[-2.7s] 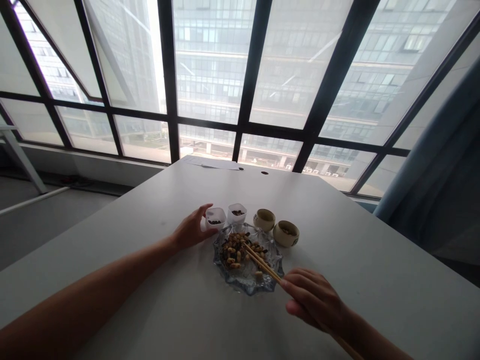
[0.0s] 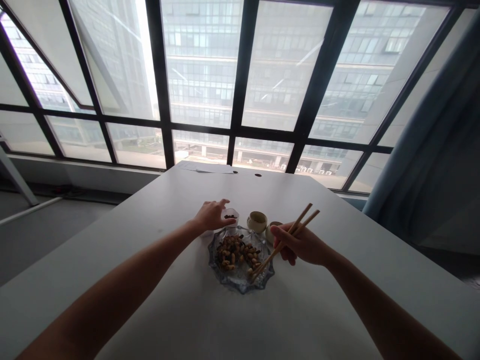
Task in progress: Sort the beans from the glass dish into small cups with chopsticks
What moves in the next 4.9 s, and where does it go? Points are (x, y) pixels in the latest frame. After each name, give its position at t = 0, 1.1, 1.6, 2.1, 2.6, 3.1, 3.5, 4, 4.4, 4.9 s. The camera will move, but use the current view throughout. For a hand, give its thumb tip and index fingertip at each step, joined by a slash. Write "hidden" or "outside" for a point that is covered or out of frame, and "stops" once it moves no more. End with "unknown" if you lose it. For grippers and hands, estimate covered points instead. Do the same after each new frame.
wooden chopsticks: (283, 242) (289, 243) (288, 237) (295, 257) (314, 281) (290, 296) stops
left hand: (235, 221)/(230, 203) (212, 222)/(208, 213) (212, 221)/(209, 213) (212, 222)/(209, 213) (211, 222)/(208, 213) (211, 223)/(208, 214) stops
right hand: (272, 226)/(278, 249) (261, 241)/(273, 258) (279, 226)/(279, 241) (294, 242)/(287, 254) (297, 264)/(287, 266) (287, 300)/(273, 285) (284, 317)/(269, 292) (283, 311)/(268, 287) (282, 306)/(268, 286) (282, 301)/(268, 287)

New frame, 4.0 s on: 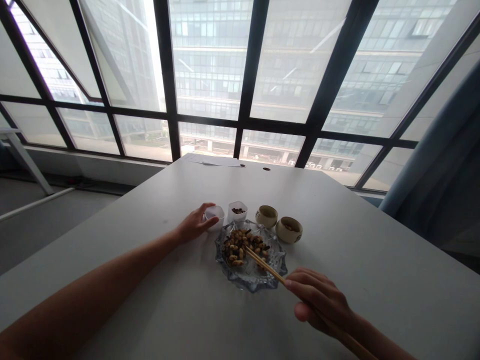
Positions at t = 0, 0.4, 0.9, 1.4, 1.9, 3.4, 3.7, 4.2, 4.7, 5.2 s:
wooden chopsticks: (307, 303) (309, 303) (308, 302) (308, 302) (308, 302) (306, 300) (321, 290) (320, 286) (309, 229) (300, 212)
left hand: (218, 218)/(215, 207) (218, 218)/(215, 207) (219, 218)/(215, 206) (220, 223)/(215, 206) (218, 228)/(215, 205) stops
right hand: (301, 316)/(283, 288) (300, 311)/(282, 286) (299, 305)/(282, 287) (300, 304)/(284, 287) (299, 303)/(284, 288) (292, 293)/(281, 285) (300, 278)/(286, 275) (294, 268)/(284, 272) (295, 215)/(285, 221) (287, 199)/(278, 216)

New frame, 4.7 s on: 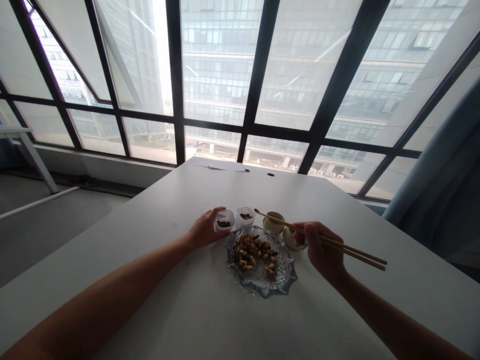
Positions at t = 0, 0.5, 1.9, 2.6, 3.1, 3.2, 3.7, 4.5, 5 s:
wooden chopsticks: (321, 238) (311, 221) (310, 240) (331, 280) (327, 312) (326, 311) (329, 296) (390, 240) (378, 238)
left hand: (228, 232)/(225, 209) (228, 234)/(226, 211) (227, 233)/(225, 211) (227, 233)/(224, 211) (227, 232)/(225, 211) (226, 231)/(225, 210) (227, 227)/(221, 203) (298, 251)/(295, 227) (298, 253)/(297, 227)
right hand: (307, 224)/(296, 229) (299, 208)/(288, 224) (305, 223)/(299, 238) (319, 263)/(303, 267) (300, 299)/(289, 287) (301, 299)/(289, 287) (308, 279)/(298, 277) (375, 221)/(358, 235) (367, 221)/(349, 234)

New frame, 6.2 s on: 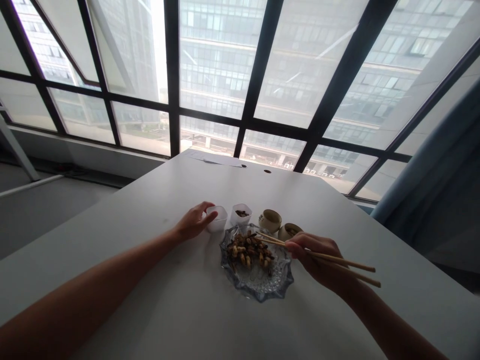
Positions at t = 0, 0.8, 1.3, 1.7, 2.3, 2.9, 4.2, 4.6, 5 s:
wooden chopsticks: (318, 256) (317, 248) (324, 266) (327, 270) (324, 313) (327, 273) (332, 270) (303, 221) (317, 249)
left hand: (217, 212)/(215, 207) (217, 213)/(215, 209) (217, 213)/(215, 209) (217, 214)/(216, 212) (218, 214)/(216, 213) (218, 229)/(217, 209) (246, 220)/(252, 193) stops
right hand: (288, 246)/(290, 258) (313, 232)/(303, 245) (320, 249)/(307, 259) (324, 253)/(309, 262) (315, 320)/(299, 301) (324, 256)/(307, 266) (331, 252)/(311, 260) (296, 209)/(285, 217) (311, 229)/(297, 250)

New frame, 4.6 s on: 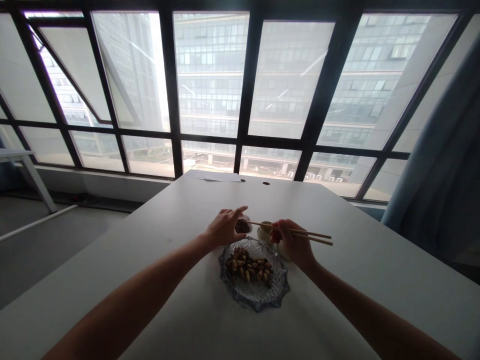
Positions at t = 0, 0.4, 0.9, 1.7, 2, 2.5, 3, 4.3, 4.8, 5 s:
wooden chopsticks: (290, 231) (302, 256) (309, 249) (311, 286) (314, 291) (309, 262) (325, 293) (319, 301) stops
left hand: (245, 236)/(248, 209) (247, 234)/(246, 209) (222, 227)/(218, 219) (217, 232)/(214, 225) stops
right hand: (281, 220)/(276, 228) (293, 237)/(288, 258) (296, 237)/(288, 249) (273, 275)/(296, 292) (274, 277)/(299, 296) (299, 248)/(299, 261) (301, 273)/(299, 284) (296, 280)/(294, 296) stops

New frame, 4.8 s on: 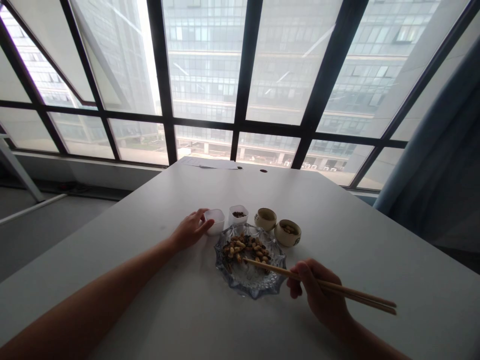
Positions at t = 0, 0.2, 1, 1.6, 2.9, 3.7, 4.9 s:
wooden chopsticks: (320, 283) (320, 282) (314, 264) (314, 267) (310, 270) (326, 227) (299, 234)
left hand: (213, 219)/(211, 212) (213, 219)/(211, 212) (213, 219)/(210, 212) (214, 219)/(211, 212) (213, 219)/(210, 213) (215, 221)/(212, 213) (218, 233)/(218, 208)
right hand: (298, 262)/(294, 278) (297, 263)/(293, 278) (302, 247)/(296, 260) (302, 249)/(294, 263) (297, 252)/(290, 268) (310, 210)/(303, 220) (276, 225)/(275, 240)

